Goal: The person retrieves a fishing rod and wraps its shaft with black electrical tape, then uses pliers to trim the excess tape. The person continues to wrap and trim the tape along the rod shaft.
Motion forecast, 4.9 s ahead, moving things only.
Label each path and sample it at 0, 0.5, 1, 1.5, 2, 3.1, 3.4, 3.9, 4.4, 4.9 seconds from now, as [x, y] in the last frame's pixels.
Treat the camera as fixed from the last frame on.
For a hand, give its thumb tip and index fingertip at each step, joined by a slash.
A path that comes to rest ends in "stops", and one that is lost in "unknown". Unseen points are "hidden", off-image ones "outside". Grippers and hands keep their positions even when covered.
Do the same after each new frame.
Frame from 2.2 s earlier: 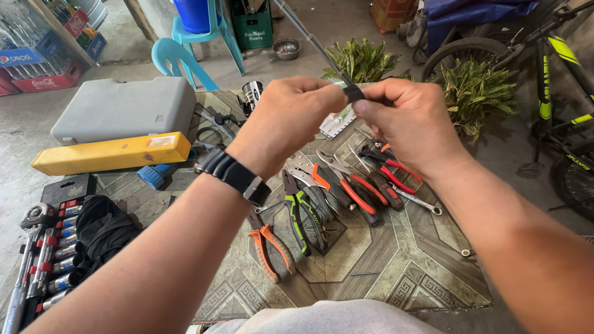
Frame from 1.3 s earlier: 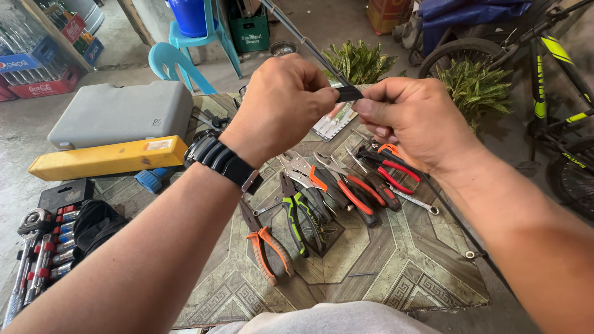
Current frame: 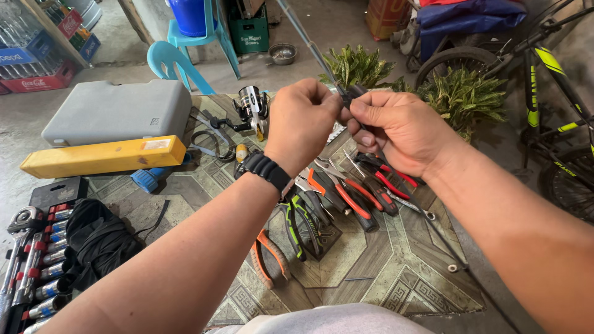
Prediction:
black fishing rod: [348, 100] [351, 104] [346, 112] [351, 107] [353, 120] [345, 99] [346, 99] [352, 98] [347, 100] [350, 103]
roll of black electrical tape: [355, 92] [353, 67] [353, 75] [373, 62] [327, 128] [310, 135] [311, 99] [324, 94] [352, 83] [370, 75]
left hand: [335, 97]/[330, 105] [347, 97]/[352, 96] [342, 93]/[348, 102] [342, 93]/[341, 98] [345, 88]/[342, 98] [334, 101]/[321, 115] [332, 98]/[325, 93] [338, 91]/[338, 84] [339, 91]/[334, 97] [344, 84]/[348, 93]
right hand: [358, 104]/[352, 115] [382, 55]/[357, 93] [361, 53]/[353, 60] [366, 78]/[374, 47] [346, 133]/[357, 89] [352, 111]/[346, 114] [360, 102]/[350, 111] [365, 92]/[356, 108] [358, 95]/[350, 105] [379, 54]/[359, 67]

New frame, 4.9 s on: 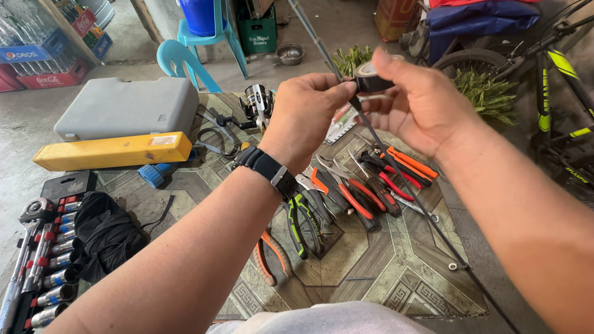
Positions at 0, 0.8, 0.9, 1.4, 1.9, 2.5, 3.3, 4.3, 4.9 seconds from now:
black fishing rod: [355, 103] [360, 103] [366, 118] [357, 117] [349, 103] [346, 102] [355, 93] [375, 89] [379, 86]
roll of black electrical tape: [376, 75] [394, 67] [391, 78] [330, 125] [323, 131] [303, 126] [309, 112] [336, 51] [336, 46]
left hand: [350, 84]/[353, 93] [347, 84]/[348, 96] [344, 84]/[343, 94] [351, 95]/[343, 96] [335, 113]/[343, 105] [301, 112]/[316, 102] [329, 94]/[315, 109] [361, 60]/[358, 19] [356, 59]/[351, 10]
right hand: [384, 55]/[365, 68] [360, 89]/[374, 62] [350, 102]/[375, 68] [357, 129]/[359, 96] [346, 115]/[340, 116] [345, 110]/[337, 116] [360, 99]/[356, 109] [388, 75]/[370, 99] [373, 27]/[347, 61]

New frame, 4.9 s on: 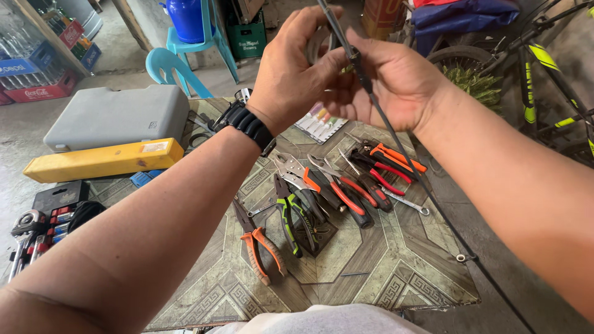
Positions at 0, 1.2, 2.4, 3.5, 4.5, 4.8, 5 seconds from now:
black fishing rod: [365, 82] [360, 102] [325, 94] [340, 87] [327, 104] stops
roll of black electrical tape: [321, 45] [356, 37] [291, 124] [316, 102] [300, 112] [301, 117] [300, 118]
left hand: [341, 56]/[333, 9] [322, 47]/[341, 67] [311, 93]/[309, 104] [327, 73]/[325, 76] [305, 89]/[308, 89] [308, 95]/[309, 94] [305, 96]/[309, 92]
right hand: [356, 24]/[332, 58] [343, 74]/[374, 3] [328, 99]/[324, 113] [350, 87]/[339, 102] [387, 175]/[385, 172] [395, 178]/[403, 165] [398, 172]/[409, 152]

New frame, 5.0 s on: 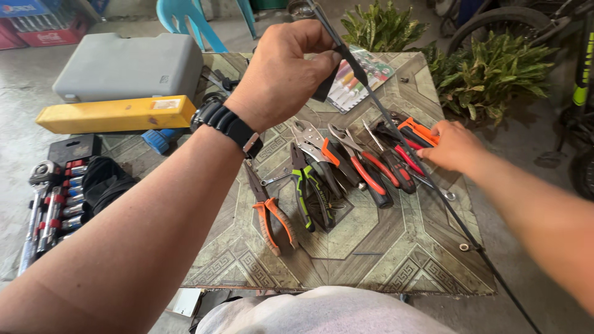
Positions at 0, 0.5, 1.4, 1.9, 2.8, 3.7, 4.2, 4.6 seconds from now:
black fishing rod: [360, 75] [360, 74] [368, 73] [361, 68] [347, 46] [361, 69] [366, 66] [367, 64]
roll of black electrical tape: [325, 84] [327, 83] [335, 84] [327, 79] [328, 80] [328, 80] [333, 76] [335, 74]
orange and black cutting pliers (snips): [410, 126] [412, 118] [457, 75] hidden [411, 155] [456, 82] [435, 72] [441, 60]
left hand: [334, 58]/[339, 54] [339, 55]/[341, 51] [342, 54]/[347, 50] [336, 45]/[337, 44] [338, 47]/[334, 51] [338, 46]/[336, 52] [338, 45]/[335, 50] [344, 41]/[339, 51]
right hand: [421, 153]/[436, 132] [435, 137]/[445, 131] [457, 113]/[447, 108] [443, 181]/[405, 168] [410, 200]/[355, 151] [456, 142]/[455, 54] [433, 121]/[443, 41] [436, 106]/[443, 27]

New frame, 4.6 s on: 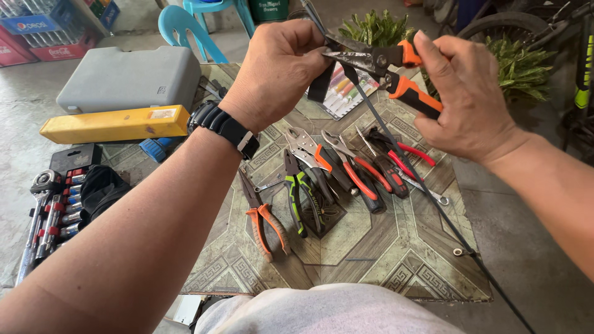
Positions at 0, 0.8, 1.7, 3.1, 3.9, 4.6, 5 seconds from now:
black fishing rod: [351, 74] [338, 56] [340, 48] [337, 50] [336, 49] [346, 75] [343, 78]
orange and black cutting pliers (snips): [403, 71] [376, 131] [375, 130] [368, 137] [373, 136] [405, 116] [401, 128]
left hand: [327, 53]/[323, 62] [338, 44]/[339, 50] [340, 43]/[344, 45] [337, 49]/[343, 47] [336, 48]/[340, 49] [326, 54]/[327, 55] [322, 58]/[323, 60]
right hand: [422, 112]/[422, 38] [431, 183]/[388, 167] [420, 182]/[355, 160] [398, 186]/[345, 162] [399, 185]/[349, 159] [413, 126]/[412, 128] [412, 140]/[413, 134]

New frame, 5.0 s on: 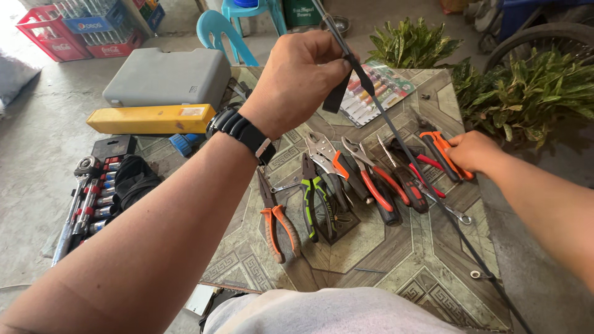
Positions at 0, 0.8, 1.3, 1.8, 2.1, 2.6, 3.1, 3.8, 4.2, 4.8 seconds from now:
black fishing rod: [367, 83] [368, 83] [376, 83] [385, 81] [384, 81] [377, 81] [365, 65] [368, 57] [382, 71] [383, 74]
roll of black electrical tape: [336, 94] [341, 87] [382, 37] [414, 28] [406, 23] [350, 64] [346, 79] [338, 49] [333, 42] [374, 34]
orange and black cutting pliers (snips): [432, 138] hidden hidden hidden hidden hidden hidden [418, 160] stops
left hand: [346, 62]/[348, 64] [349, 61]/outside [367, 56]/[364, 62] [377, 47]/[383, 60] [369, 46]/[380, 54] [343, 4]/[372, 42] [369, 37]/[363, 54] [351, 51]/[347, 52] [354, 46]/[349, 38] [363, 36]/[361, 5]
right hand: [443, 152]/[445, 145] [365, 55]/[345, 72] [385, 45]/[385, 32] [400, 44]/[427, 5] [385, 49]/[428, 2] [352, 97]/[382, 26] [367, 71]/[367, 72] [378, 64]/[372, 68] [376, 49]/[373, 68] [382, 48]/[373, 63]

